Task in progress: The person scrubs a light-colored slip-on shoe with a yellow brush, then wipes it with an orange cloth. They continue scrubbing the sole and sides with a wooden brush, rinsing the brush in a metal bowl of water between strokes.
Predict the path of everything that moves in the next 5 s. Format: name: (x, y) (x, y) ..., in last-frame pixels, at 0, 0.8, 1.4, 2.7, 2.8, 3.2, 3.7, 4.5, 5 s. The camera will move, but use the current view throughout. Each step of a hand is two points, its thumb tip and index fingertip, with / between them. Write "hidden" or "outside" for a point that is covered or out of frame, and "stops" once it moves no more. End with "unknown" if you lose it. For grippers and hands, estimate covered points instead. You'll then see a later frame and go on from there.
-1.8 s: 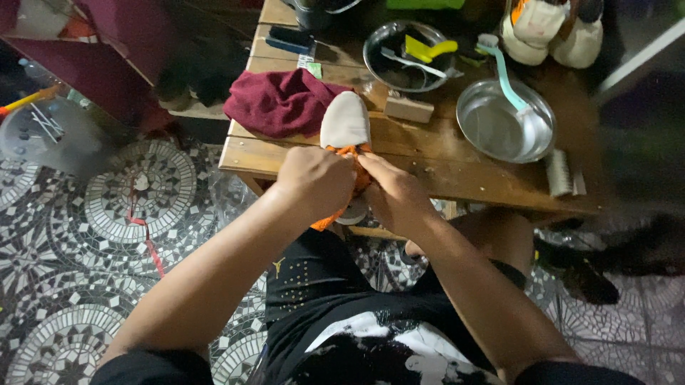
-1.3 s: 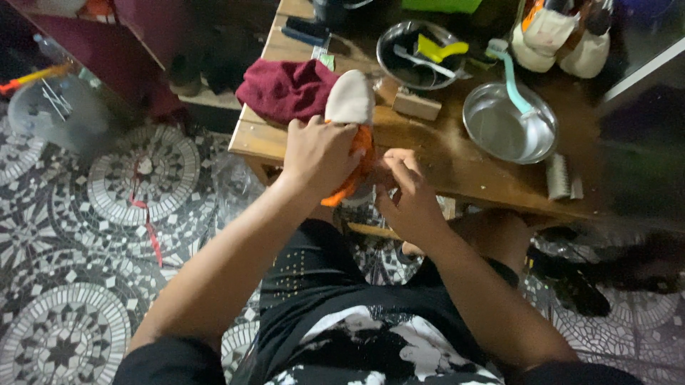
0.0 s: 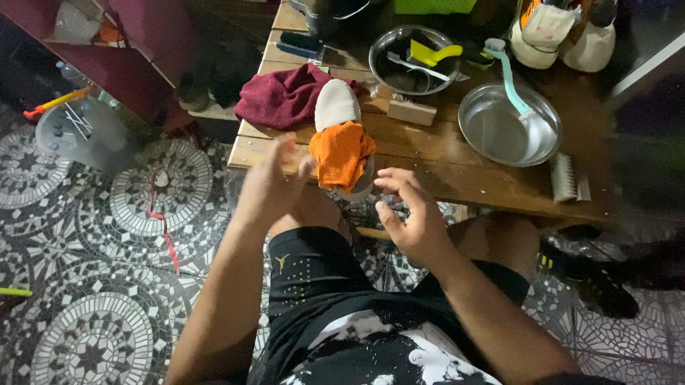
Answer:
beige slip-on shoe: (344, 134) (343, 136) (348, 123) (343, 158) (341, 156) (341, 153) (339, 151) (343, 151) (345, 155)
orange cloth: (341, 155) (360, 144) (365, 120) (358, 166) (354, 166) (347, 156) (355, 148) (360, 153) (352, 155)
left hand: (309, 164)/(296, 138) (364, 194)/(359, 162) (358, 160)/(365, 137) (335, 163)/(352, 143) (339, 147)/(348, 141) (347, 148)/(353, 137) (342, 184)/(334, 124) (338, 183)/(332, 122) (326, 184)/(323, 118)
right hand: (379, 201)/(375, 178) (351, 175)/(363, 165) (365, 174)/(378, 171) (380, 223)/(371, 186) (377, 224)/(363, 184) (366, 214)/(373, 173) (377, 183)/(371, 168) (356, 161)/(359, 149) (363, 164)/(343, 152)

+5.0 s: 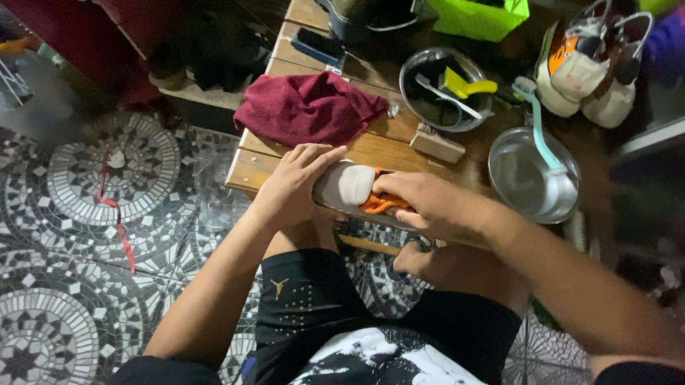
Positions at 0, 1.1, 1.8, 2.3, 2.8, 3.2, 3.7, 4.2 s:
beige slip-on shoe: (366, 190) (367, 187) (363, 183) (360, 183) (364, 189) (361, 186) (361, 187) (380, 199)
left hand: (342, 222)/(348, 149) (345, 221)/(346, 161) (339, 202)/(343, 145) (346, 211)/(347, 154) (347, 220)/(346, 166) (350, 216)/(344, 165) (344, 221)/(344, 160) (338, 193)/(349, 167)
right hand: (395, 213)/(373, 195) (401, 211)/(395, 199) (399, 247)/(384, 192) (382, 238)/(394, 196) (393, 240)/(381, 213) (383, 256)/(384, 214) (369, 241)/(381, 210) (408, 264)/(412, 230)

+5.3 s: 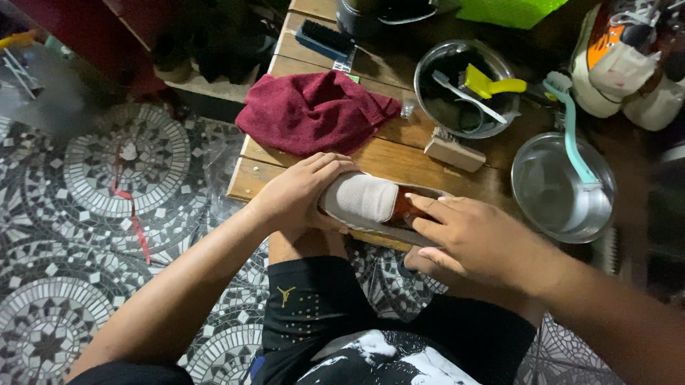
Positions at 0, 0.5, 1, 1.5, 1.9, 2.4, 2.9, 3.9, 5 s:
beige slip-on shoe: (383, 204) (379, 200) (376, 198) (396, 200) (400, 203) (398, 204) (396, 211) (385, 210) (393, 244)
orange cloth: (400, 205) (398, 203) (395, 200) (392, 197) (395, 201) (396, 207) (397, 213) (389, 216) hidden
left hand: (347, 239)/(358, 172) (345, 233)/(352, 171) (348, 227)/(359, 172) (395, 213)/(387, 163) (406, 225)/(393, 168) (392, 237)/(393, 171) (376, 165)/(381, 150) (348, 160)/(368, 148) (321, 256)/(325, 235)
right hand: (421, 252)/(411, 222) (391, 271)/(409, 243) (389, 228)/(392, 218) (451, 230)/(475, 192) (445, 233)/(473, 193) (445, 239)/(475, 200) (446, 239)/(475, 200) (381, 244)/(390, 210) (431, 265)/(412, 242)

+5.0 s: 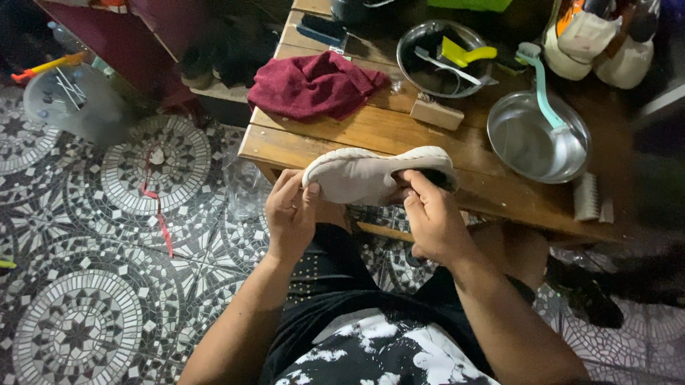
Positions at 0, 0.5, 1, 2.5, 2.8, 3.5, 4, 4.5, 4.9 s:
beige slip-on shoe: (377, 175) (368, 214) (358, 208) (350, 225) (392, 186) (292, 121) (315, 154) (311, 147) (325, 142)
orange cloth: hidden hidden (396, 232) (369, 248) (384, 263) (566, 244) (648, 67) (586, 94) (586, 94)
left hand: (314, 182)/(319, 169) (310, 212)/(328, 156) (298, 173)/(316, 138) (329, 126)/(337, 137) (350, 259)/(352, 194) (258, 171)/(304, 151) (321, 223)/(313, 215) (316, 199)/(325, 166) (286, 177)/(355, 174)
right hand: (411, 195)/(395, 178) (393, 230)/(394, 220) (415, 242)/(434, 243) (354, 267)/(369, 248) (365, 264)/(370, 234) (652, 207)/(666, 220) (661, 71)/outside (575, 125)/(566, 105) (425, 139)/(433, 108)

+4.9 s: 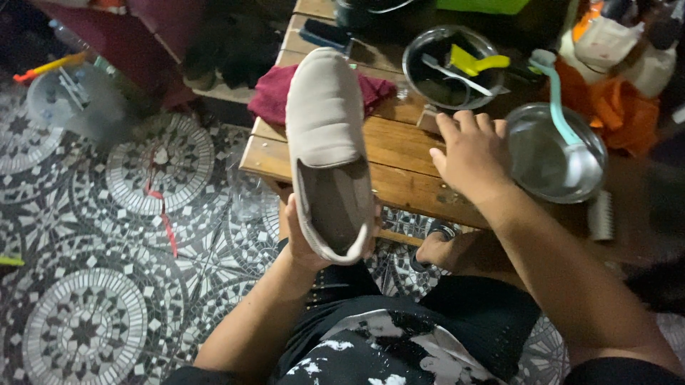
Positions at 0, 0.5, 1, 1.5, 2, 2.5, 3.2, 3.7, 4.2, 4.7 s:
beige slip-on shoe: (330, 156) (328, 152) (350, 109) (323, 123) (349, 134) (340, 135) (339, 142) (344, 147) stops
wooden block scrub brush: (437, 122) (439, 128) (430, 138) (469, 69) (450, 76) (440, 78) (442, 78) (437, 83) (451, 73) (439, 80)
left hand: (290, 193)/(361, 189) (299, 188)/(343, 160) (351, 196)/(358, 149) (339, 168)/(342, 145) (362, 180)/(356, 145) (353, 177)/(349, 145) (350, 188)/(348, 155) (355, 200)/(350, 166) (358, 204)/(354, 170) (350, 194)/(347, 160)
right hand: (435, 150)/(443, 118) (442, 141)/(450, 124) (433, 151)/(429, 121) (468, 87)/(480, 61) (446, 87)/(452, 74) (441, 84)/(444, 81) (439, 92)/(449, 74) (437, 102)/(444, 81) (449, 87)/(454, 69) (440, 84)/(444, 74)

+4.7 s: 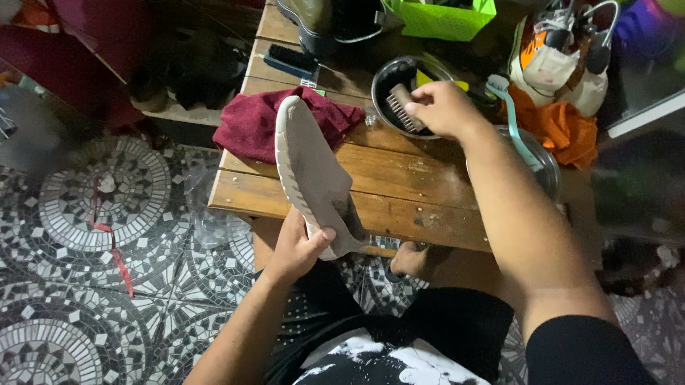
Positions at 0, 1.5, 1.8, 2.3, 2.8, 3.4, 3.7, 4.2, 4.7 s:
beige slip-on shoe: (318, 180) (382, 207) (393, 242) (402, 245) (407, 267) (410, 274) (400, 279) (411, 269) (398, 281)
wooden block scrub brush: (407, 107) (387, 272) (421, 231) (407, 303) (397, 334) (423, 307) (438, 263) (405, 344) (447, 241)
left hand: (330, 229)/(323, 192) (367, 215)/(370, 182) (381, 240)/(390, 199) (388, 259)/(398, 216) (384, 286)/(400, 238) (397, 298)/(420, 261) (388, 282)/(409, 245) (387, 283)/(403, 242) (385, 280)/(410, 257)
right hand: (408, 110)/(409, 99) (386, 282)/(372, 265) (413, 248)/(413, 234) (412, 298)/(410, 280) (401, 344)/(397, 321) (422, 346)/(404, 310) (418, 295)/(421, 270) (399, 359)/(399, 339) (419, 271)/(427, 254)

